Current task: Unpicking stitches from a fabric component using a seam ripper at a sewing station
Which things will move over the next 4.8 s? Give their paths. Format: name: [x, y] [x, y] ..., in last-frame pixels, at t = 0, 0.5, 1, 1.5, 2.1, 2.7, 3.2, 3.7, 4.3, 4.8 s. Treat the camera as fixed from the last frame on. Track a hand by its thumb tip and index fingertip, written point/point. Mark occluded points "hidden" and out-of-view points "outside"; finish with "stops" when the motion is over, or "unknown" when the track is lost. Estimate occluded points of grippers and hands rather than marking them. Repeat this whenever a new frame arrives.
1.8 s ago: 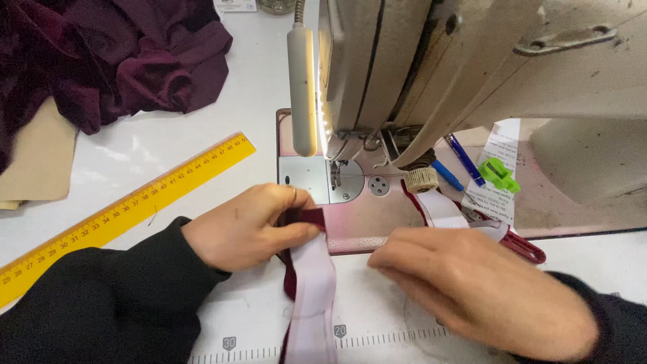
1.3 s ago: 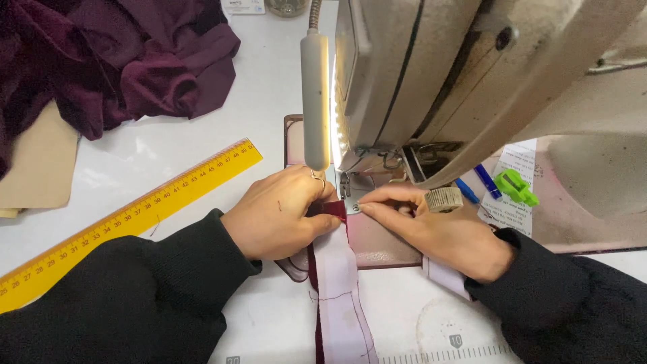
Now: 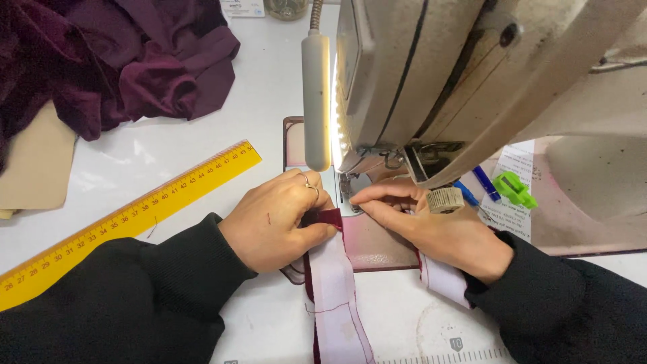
white and burgundy fabric collar strip: [334, 288] [332, 291] [331, 292] [333, 288] [336, 289] [333, 289] [334, 288] [331, 288] [340, 270] [339, 263]
left hand: [330, 229]/[319, 228] [330, 229]/[315, 226] [330, 230]/[314, 227] [332, 227]/[315, 226] [325, 226]/[312, 223] [329, 226]/[317, 208] [339, 229]/[319, 233] [318, 262]/[317, 251] [330, 227]/[328, 218] [322, 227]/[335, 207]
right hand: [387, 207]/[361, 200] [365, 203]/[371, 196] [399, 199]/[384, 184] [375, 257]/[339, 241] [377, 262]/[339, 245] [374, 263]/[341, 244] [374, 266]/[340, 246] [379, 267]/[337, 240] [372, 251]/[340, 219] [376, 235]/[349, 197]

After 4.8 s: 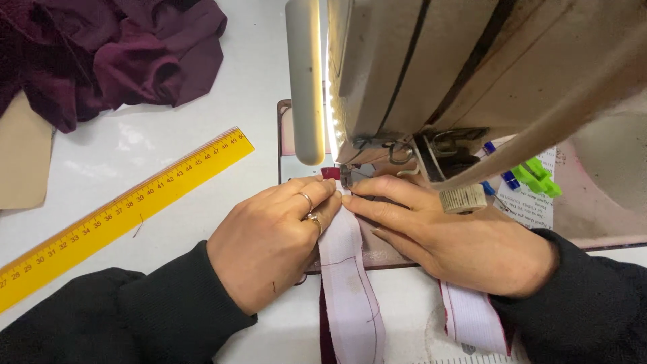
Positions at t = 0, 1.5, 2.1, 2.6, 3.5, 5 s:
white and burgundy fabric collar strip: [343, 261] [343, 261] [342, 263] [342, 263] [223, 302] [331, 271]
left hand: [324, 222]/[337, 200] [325, 220]/[338, 197] [321, 223]/[340, 195] [325, 222]/[341, 197] [197, 290]/[222, 240] [307, 239]/[328, 208]
right hand: [383, 230]/[352, 189] [407, 225]/[355, 198] [412, 226]/[356, 203] [403, 227]/[353, 197] [425, 222]/[410, 200] unknown

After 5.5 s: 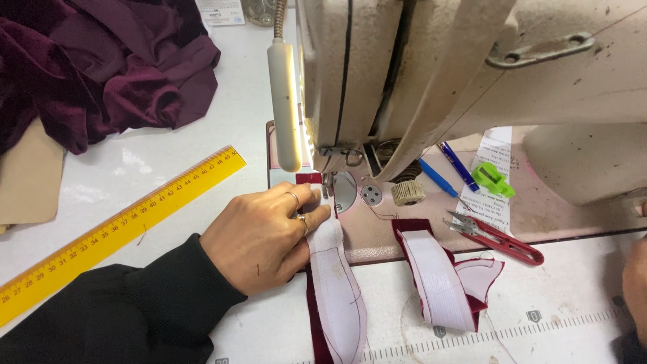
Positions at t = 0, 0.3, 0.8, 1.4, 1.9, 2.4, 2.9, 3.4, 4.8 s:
white and burgundy fabric collar strip: [331, 268] [330, 269] [331, 274] [331, 274] [327, 263] [329, 259] [325, 260] [323, 259] [336, 254]
white and burgundy fabric collar strip: [445, 283] [445, 283] [454, 232] [513, 236] stops
left hand: [308, 239]/[323, 216] [309, 238]/[327, 213] [312, 239]/[329, 210] [315, 241]/[330, 209] [315, 229]/[311, 246] [330, 239]/[319, 243] [308, 232]/[306, 251] [324, 249]/[302, 244] [322, 261]/[320, 249]

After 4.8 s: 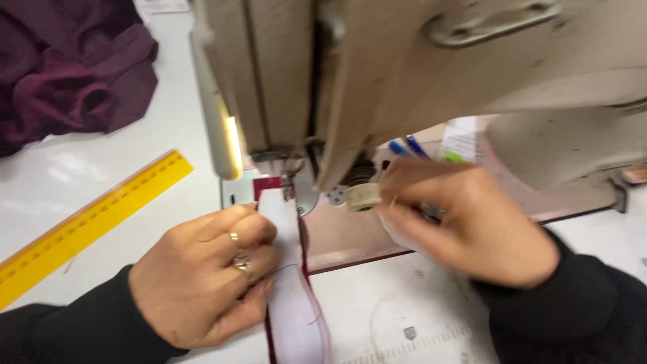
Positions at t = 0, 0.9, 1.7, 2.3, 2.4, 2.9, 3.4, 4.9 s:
white and burgundy fabric collar strip: [290, 273] [288, 289] [281, 288] [284, 291] [284, 289] [288, 287] [278, 258] [278, 297]
blue seam ripper: [399, 150] [455, 196] [339, 247] [340, 263] [337, 271] [332, 274] [354, 277] [354, 277]
red thread snips: [432, 212] [432, 212] [432, 212] [432, 212] [432, 212] [432, 212] [432, 212] [321, 273]
left hand: [273, 285]/[273, 268] [287, 264]/[260, 229] [292, 266]/[263, 254] [291, 273]/[282, 260] [290, 263]/[280, 261] [279, 269]/[283, 278] [259, 280]/[279, 257] [268, 259]/[272, 268]
right hand: [382, 211]/[373, 214] [443, 208]/[443, 191] [338, 264]/[307, 247] [329, 274]/[312, 269] [329, 280]/[313, 273] [335, 277]/[327, 272] [499, 185]/[478, 173] [330, 276]/[292, 260]

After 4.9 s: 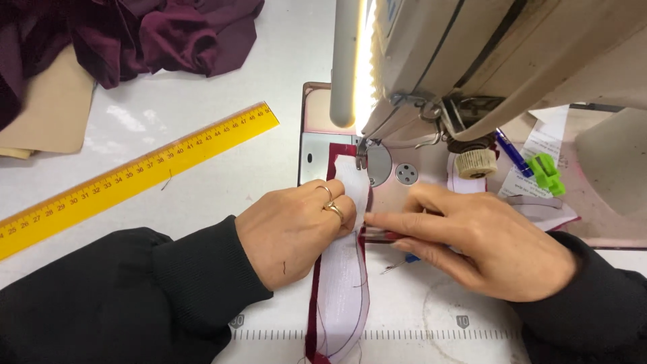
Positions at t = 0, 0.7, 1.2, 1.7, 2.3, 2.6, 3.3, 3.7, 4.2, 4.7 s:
white and burgundy fabric collar strip: [342, 253] [340, 251] [339, 250] [345, 249] [348, 253] [348, 253] [360, 239] [354, 196] [354, 197] [352, 205]
white and burgundy fabric collar strip: [511, 205] [511, 205] [511, 205] [526, 147] [520, 177] stops
blue seam ripper: [410, 258] [410, 258] [410, 258] [410, 258] [433, 256] [420, 258] [418, 273] [451, 241] [429, 209] [421, 210]
red thread snips: [396, 237] [388, 225] [382, 225] [450, 204] [470, 180] stops
left hand: [336, 217]/[337, 226] [337, 218]/[344, 222] [327, 218]/[342, 221] [298, 145]/[297, 155] [331, 264]/[348, 242] [330, 257]/[341, 241] [343, 330]/[382, 301] [325, 219]/[347, 197] [357, 224]/[362, 172] [345, 197]/[352, 190]
right hand: [404, 242]/[368, 219] [384, 237]/[383, 217] [381, 235]/[372, 216] [429, 225]/[430, 197] [420, 268]/[426, 263] [423, 270]/[414, 268] [419, 285]/[396, 289] [397, 274]/[401, 188] [373, 206]/[377, 216] [369, 210]/[366, 215]

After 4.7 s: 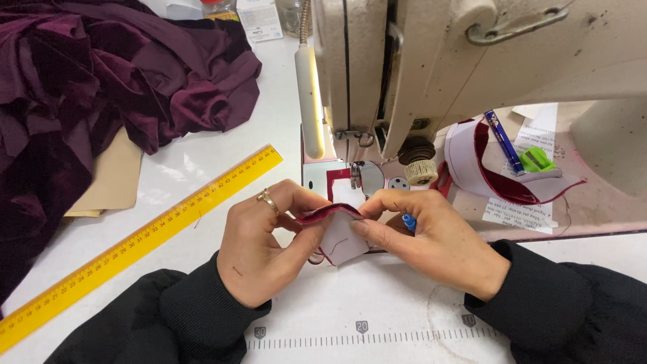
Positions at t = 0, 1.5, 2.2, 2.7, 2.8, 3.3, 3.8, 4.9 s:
white and burgundy fabric collar strip: [340, 224] [350, 258] [344, 258] [353, 237] [349, 242] [325, 191] stops
blue seam ripper: [409, 221] [421, 216] [417, 210] [398, 196] [393, 195] [392, 212] [384, 213] [372, 211]
left hand: [325, 219]/[330, 212] [343, 245]/[337, 238] [302, 284]/[350, 237] [372, 283]/[372, 272] [346, 254]/[351, 238] [310, 183]/[284, 169] [331, 208]/[335, 189] [338, 214]/[340, 178]
right hand: [355, 227]/[355, 232] [380, 215]/[380, 238] [396, 216]/[374, 211] [394, 203]/[368, 195] [402, 200]/[371, 192] [382, 219]/[370, 212] [377, 220]/[366, 213] [371, 217]/[355, 208]

